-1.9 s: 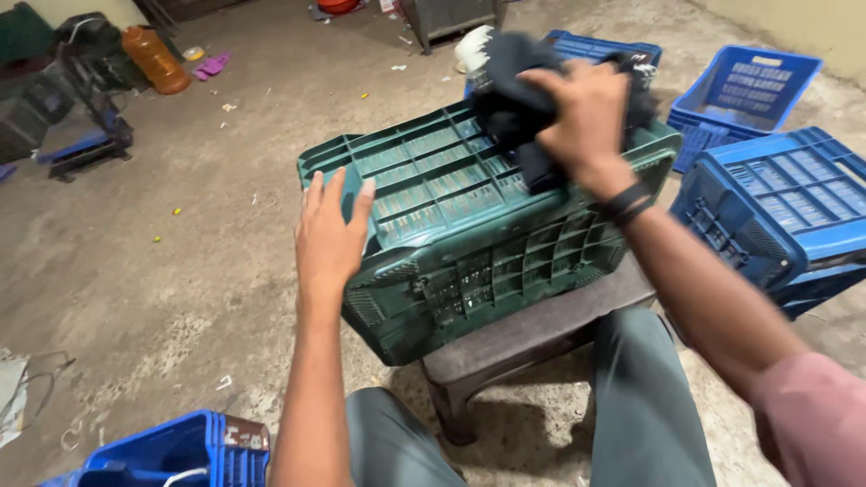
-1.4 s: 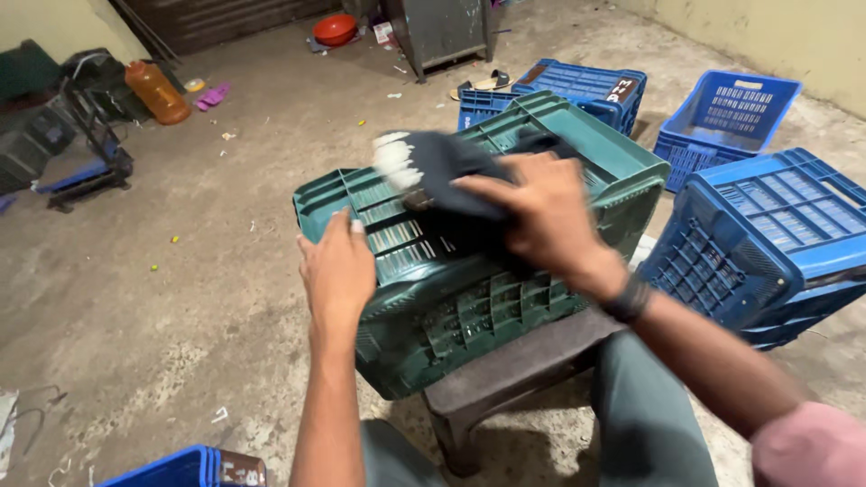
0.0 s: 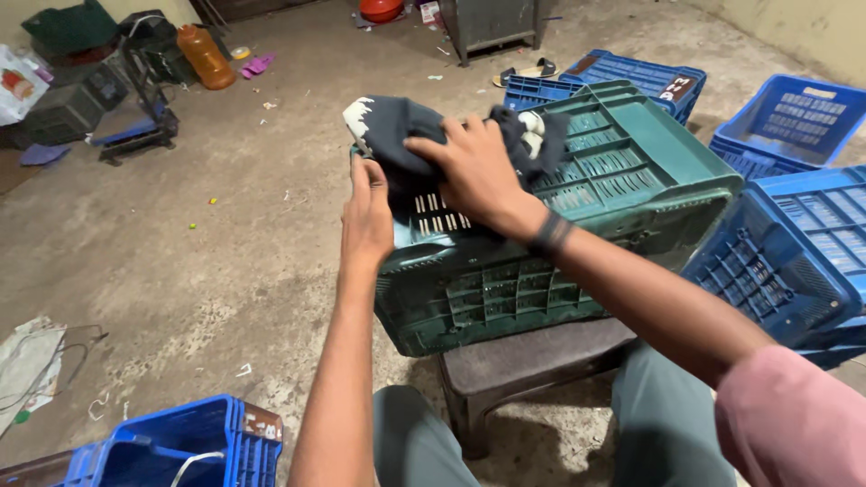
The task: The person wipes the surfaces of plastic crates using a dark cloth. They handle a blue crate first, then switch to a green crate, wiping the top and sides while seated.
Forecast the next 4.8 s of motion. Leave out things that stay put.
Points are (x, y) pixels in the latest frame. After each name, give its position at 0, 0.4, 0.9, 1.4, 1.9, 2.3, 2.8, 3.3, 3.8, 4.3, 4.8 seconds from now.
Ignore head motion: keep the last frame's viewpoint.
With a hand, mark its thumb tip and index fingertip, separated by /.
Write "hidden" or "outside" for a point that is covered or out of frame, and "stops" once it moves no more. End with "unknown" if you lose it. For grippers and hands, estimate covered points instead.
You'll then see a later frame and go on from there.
dark cloth with white print: (440, 152) (451, 192) (425, 176) (573, 183) (511, 163) (559, 155) (533, 154) (551, 169) (544, 148) (472, 150) (624, 114)
left hand: (377, 164)/(366, 154) (351, 166)/(329, 153) (337, 165)/(315, 157) (338, 163)/(342, 154) (410, 171)/(405, 161) (406, 164)/(399, 158) (405, 165)/(397, 157) (404, 164)/(397, 152) (406, 166)/(380, 145) (376, 156)/(343, 147) (414, 168)/(384, 156)
right hand: (447, 176)/(409, 141) (457, 207)/(416, 172) (416, 184)/(380, 170) (600, 208)/(560, 163) (503, 173)/(470, 137) (581, 165)/(548, 119) (534, 170)/(505, 124) (573, 189)/(538, 142) (535, 143)/(515, 103) (476, 146)/(446, 106) (631, 109)/(621, 69)

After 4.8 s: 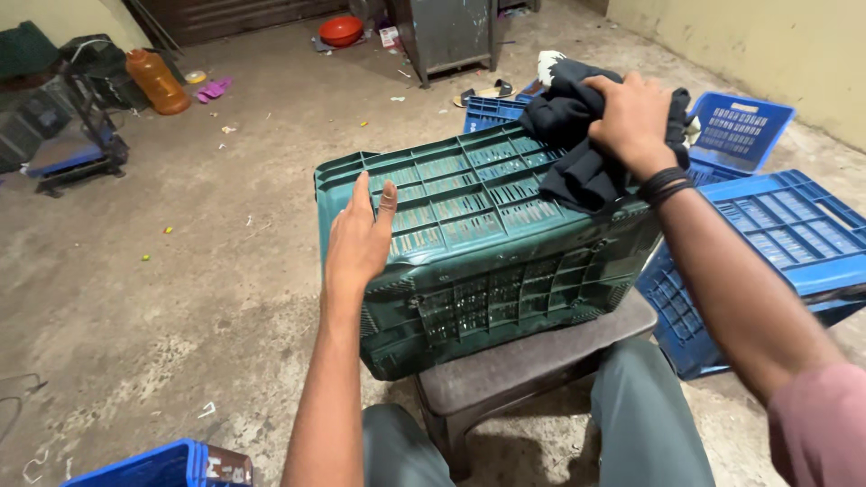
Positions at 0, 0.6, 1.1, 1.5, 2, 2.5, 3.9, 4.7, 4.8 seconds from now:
dark cloth with white print: (595, 129) (420, 191) (567, 166) (469, 156) (404, 199) (560, 159) (524, 179) (455, 203) (473, 207)
left hand: (395, 188)/(364, 176) (369, 186)/(309, 149) (343, 173)/(337, 175) (348, 173)/(322, 184) (301, 181)/(308, 180) (311, 183)/(324, 187) (314, 190)/(322, 198) (320, 180)/(328, 189) (319, 185)/(326, 195)
right hand: (601, 123)/(589, 87) (399, 188)/(364, 161) (593, 180)/(569, 129) (440, 144)/(428, 109) (432, 233)/(382, 209) (584, 180)/(559, 135) (551, 199)/(520, 156) (471, 227)/(424, 183) (500, 225)/(454, 185)

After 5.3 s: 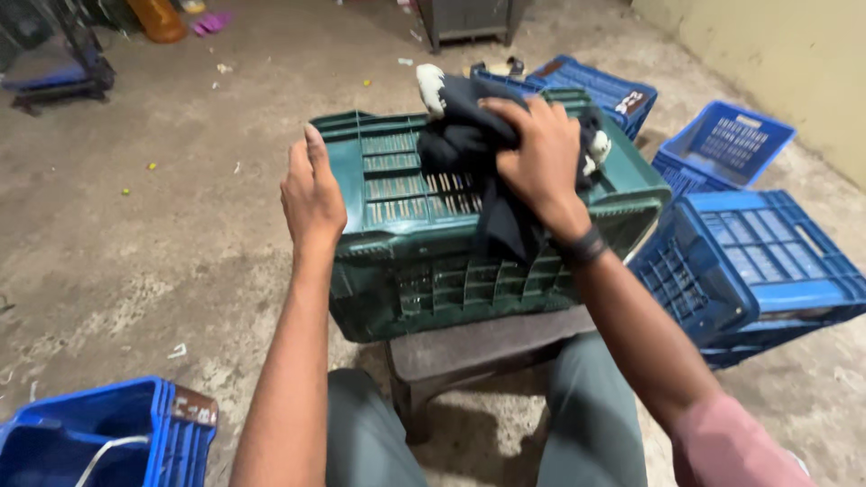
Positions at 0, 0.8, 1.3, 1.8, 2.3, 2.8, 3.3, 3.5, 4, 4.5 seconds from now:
dark cloth with white print: (498, 152) (457, 191) (534, 161) (499, 167) (492, 155) (530, 144) (369, 157) (416, 142) (594, 147) (579, 133)
left hand: (312, 133)/(324, 150) (280, 144)/(284, 140) (296, 147)/(310, 155) (336, 141)/(340, 158) (347, 142)/(349, 161) (351, 144)/(345, 155) (295, 142)/(264, 119) (314, 143)/(285, 125) (319, 142)/(299, 132) (346, 145)/(312, 135)
right hand: (513, 148)/(489, 107) (497, 210)/(446, 185) (553, 158)/(524, 116) (522, 197)/(487, 151) (500, 170)/(471, 125) (538, 142)/(518, 96) (350, 173)/(311, 152) (422, 138)/(387, 109) (609, 155)/(584, 123) (588, 112)/(572, 80)

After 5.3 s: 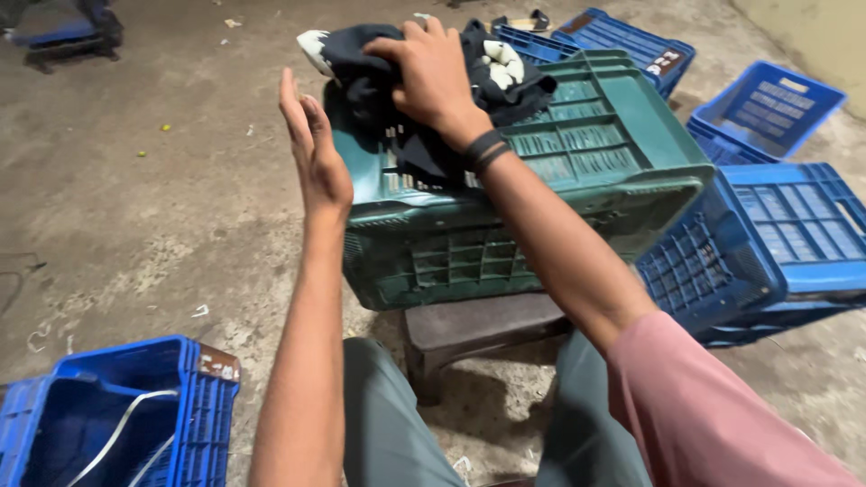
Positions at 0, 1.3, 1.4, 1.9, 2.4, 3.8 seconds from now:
dark cloth with white print: (419, 92) (503, 158) (576, 143) (573, 118) (563, 126) (564, 120)
left hand: (307, 100)/(286, 66) (261, 106)/(257, 102) (281, 104)/(290, 108) (319, 105)/(330, 122) (314, 108)/(329, 123) (315, 100)/(334, 121)
right hand: (402, 85)/(368, 49) (546, 192)/(491, 156) (603, 178)/(563, 130) (564, 150)/(548, 101) (573, 155)/(556, 109) (575, 136)/(551, 89)

